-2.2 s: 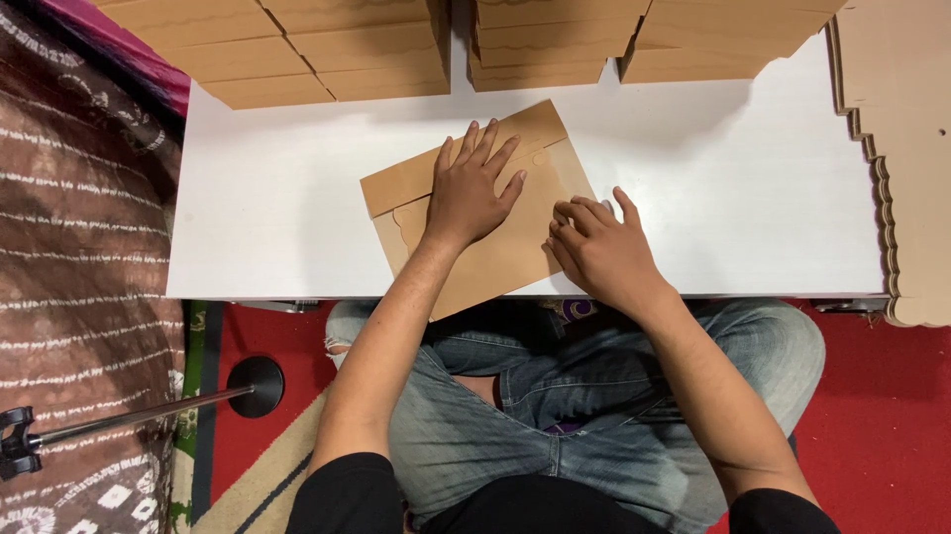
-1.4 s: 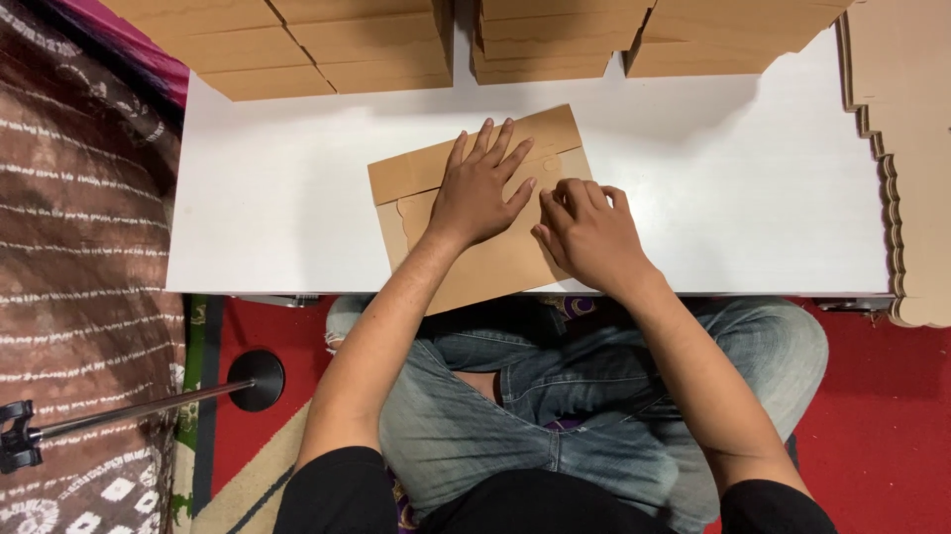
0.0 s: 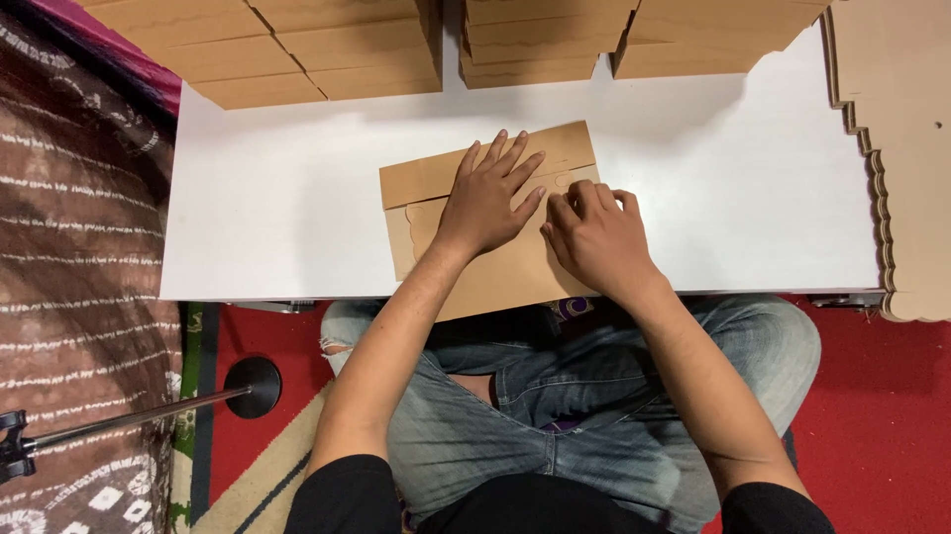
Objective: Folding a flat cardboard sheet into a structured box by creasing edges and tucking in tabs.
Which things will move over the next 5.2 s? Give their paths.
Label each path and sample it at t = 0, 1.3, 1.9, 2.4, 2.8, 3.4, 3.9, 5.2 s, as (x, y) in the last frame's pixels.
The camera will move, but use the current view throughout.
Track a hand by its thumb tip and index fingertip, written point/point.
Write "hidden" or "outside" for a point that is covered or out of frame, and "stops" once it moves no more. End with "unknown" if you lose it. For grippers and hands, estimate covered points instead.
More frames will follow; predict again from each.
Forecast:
right hand: (551, 225)/(556, 200) (569, 269)/(578, 268) (565, 268)/(574, 251) (563, 251)/(569, 242) (565, 257)/(577, 260) (559, 247)/(562, 231) (560, 245)/(561, 232) (566, 240)/(568, 231)

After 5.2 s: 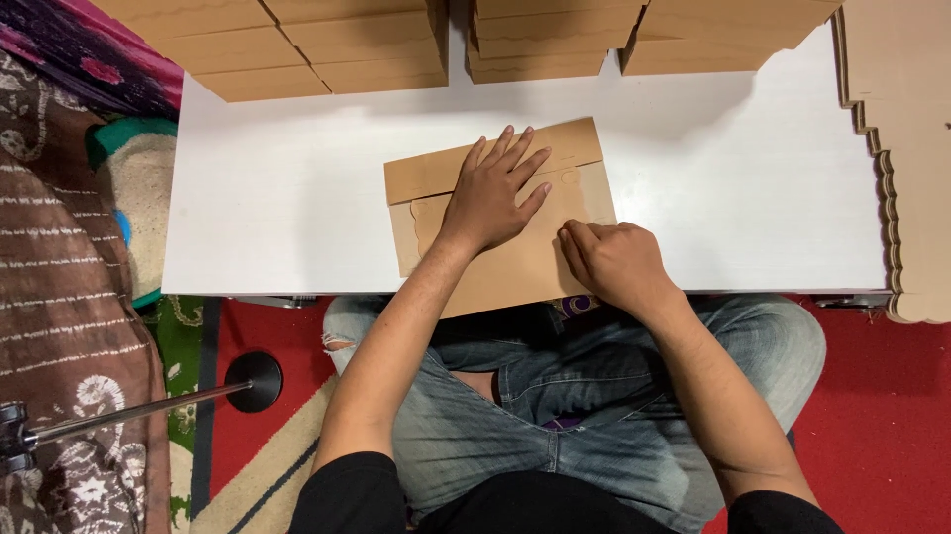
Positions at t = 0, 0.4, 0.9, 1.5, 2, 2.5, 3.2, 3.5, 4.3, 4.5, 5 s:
right hand: (570, 237)/(572, 228) (572, 231)/(567, 212) (571, 234)/(569, 227) (574, 276)/(588, 273) (576, 284)/(593, 281) (578, 285)/(591, 278) (578, 279)/(594, 275) (580, 276)/(592, 270) (580, 267)/(588, 257) stops

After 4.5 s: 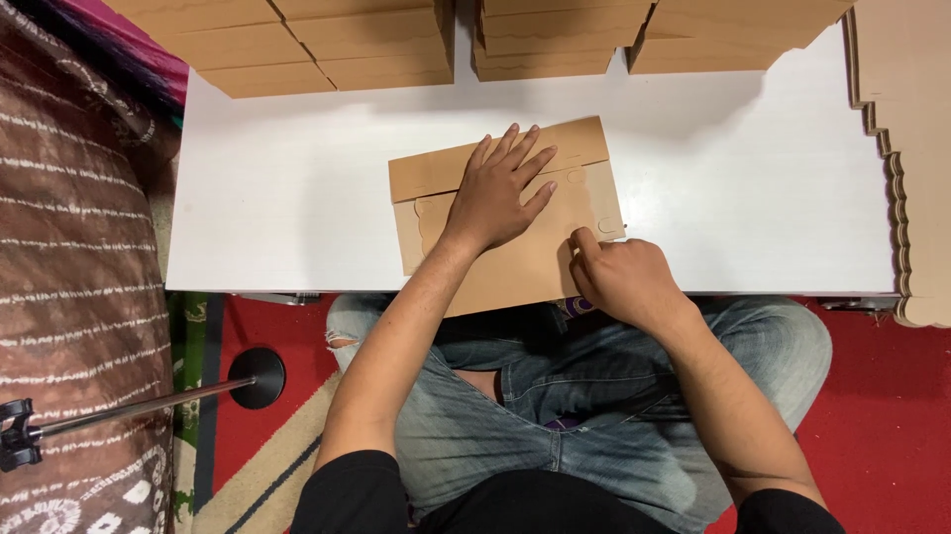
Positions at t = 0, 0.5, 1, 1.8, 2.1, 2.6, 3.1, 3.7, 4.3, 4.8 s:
right hand: (584, 265)/(590, 252) (583, 265)/(588, 251) (582, 253)/(578, 226) (567, 253)/(574, 218) (560, 223)/(566, 193) (579, 263)/(584, 255) (567, 226)/(565, 207) (583, 268)/(592, 268) (585, 292)/(590, 280) (578, 281)/(580, 251)

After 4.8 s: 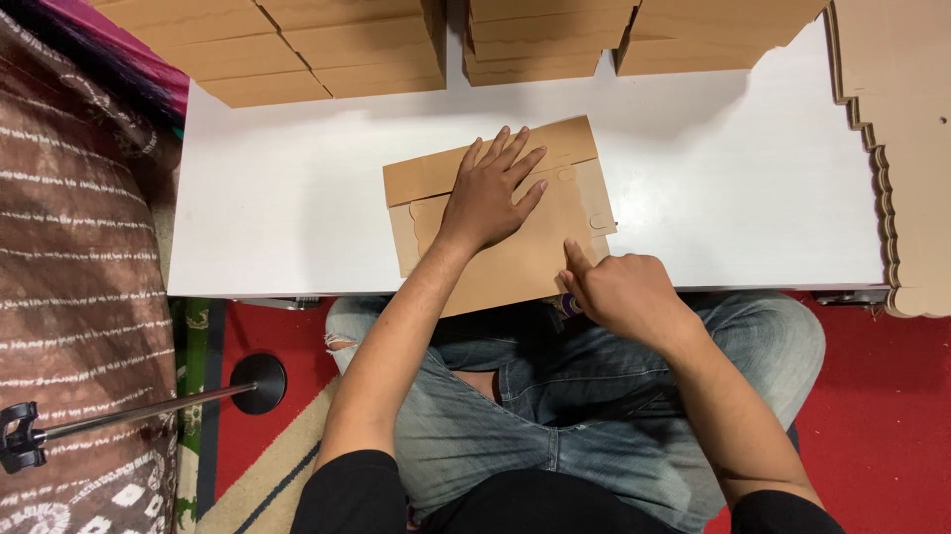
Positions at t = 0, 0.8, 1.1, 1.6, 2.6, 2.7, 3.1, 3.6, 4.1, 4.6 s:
right hand: (574, 277)/(576, 249) (564, 224)/(560, 204) (566, 255)/(567, 231) (581, 297)/(573, 261) (571, 311)/(579, 288) (572, 309)/(574, 281) (565, 279)/(569, 246) (548, 244)/(552, 229) (549, 230)/(555, 218) (551, 241)/(556, 233)

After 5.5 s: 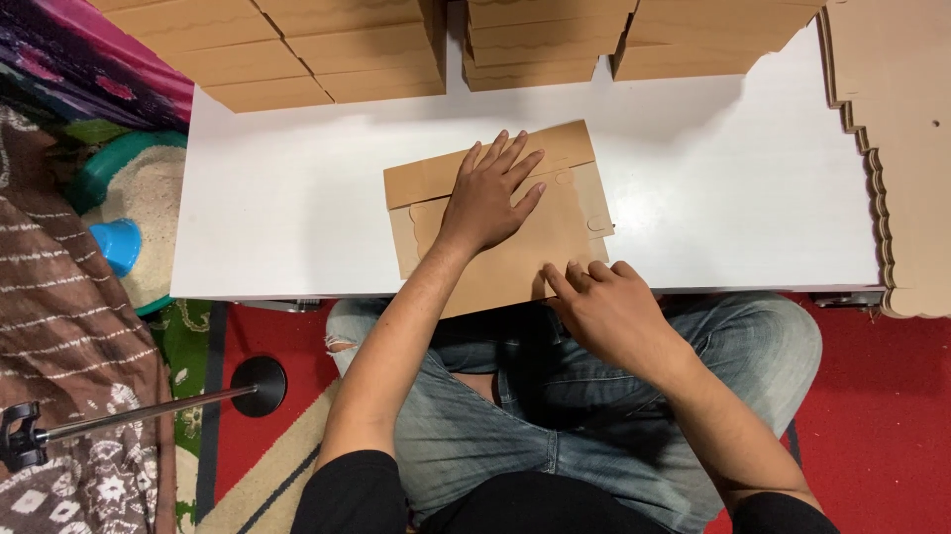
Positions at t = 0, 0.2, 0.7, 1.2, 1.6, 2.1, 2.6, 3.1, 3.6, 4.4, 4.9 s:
right hand: (557, 300)/(551, 269) (555, 297)/(547, 258) (545, 246)/(547, 220) (545, 231)/(548, 208) (554, 259)/(561, 242) (565, 298)/(570, 281) (566, 315)/(561, 281) (552, 305)/(551, 259) (530, 278)/(534, 227) (530, 241)/(537, 201) (532, 242)/(540, 190)

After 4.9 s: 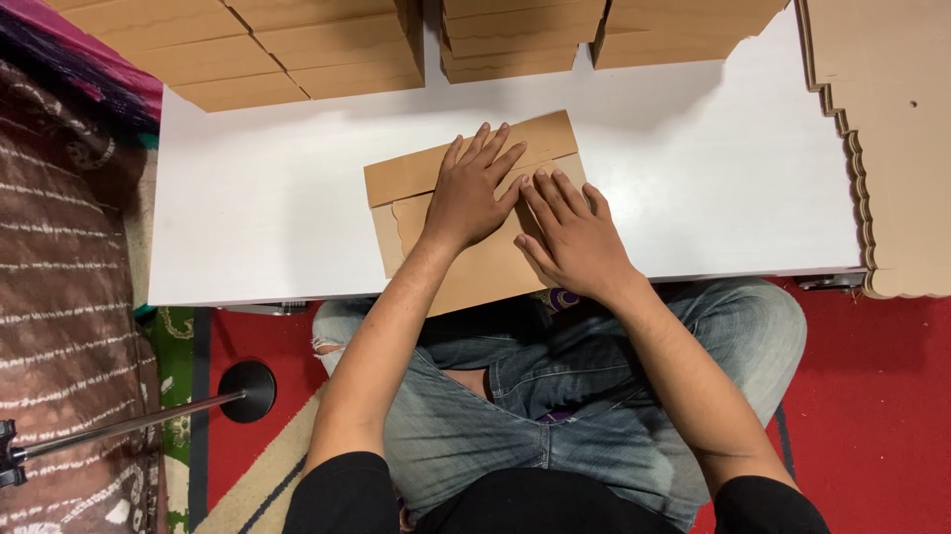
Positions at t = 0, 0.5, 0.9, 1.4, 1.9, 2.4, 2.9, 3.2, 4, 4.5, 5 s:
flat brown cardboard box blank: (486, 214) (487, 214) (487, 214) (487, 212) (488, 212) (488, 212) (488, 212) (488, 212) (468, 205) stops
left hand: (524, 180)/(524, 148) (524, 182)/(525, 149) (525, 181)/(525, 149) (528, 184)/(525, 149) (538, 195)/(524, 149) (546, 209)/(526, 146) (544, 196)/(526, 146) (541, 194)/(527, 148) (518, 180)/(515, 141) stops
right hand: (519, 236)/(525, 184) (519, 237)/(525, 184) (529, 233)/(530, 192) (537, 228)/(540, 229) (546, 234)/(549, 239) (544, 234)/(551, 240) (544, 235)/(549, 238) (548, 237)/(551, 238) (536, 227)/(535, 226) (533, 172)/(533, 161) (529, 163)/(532, 155)

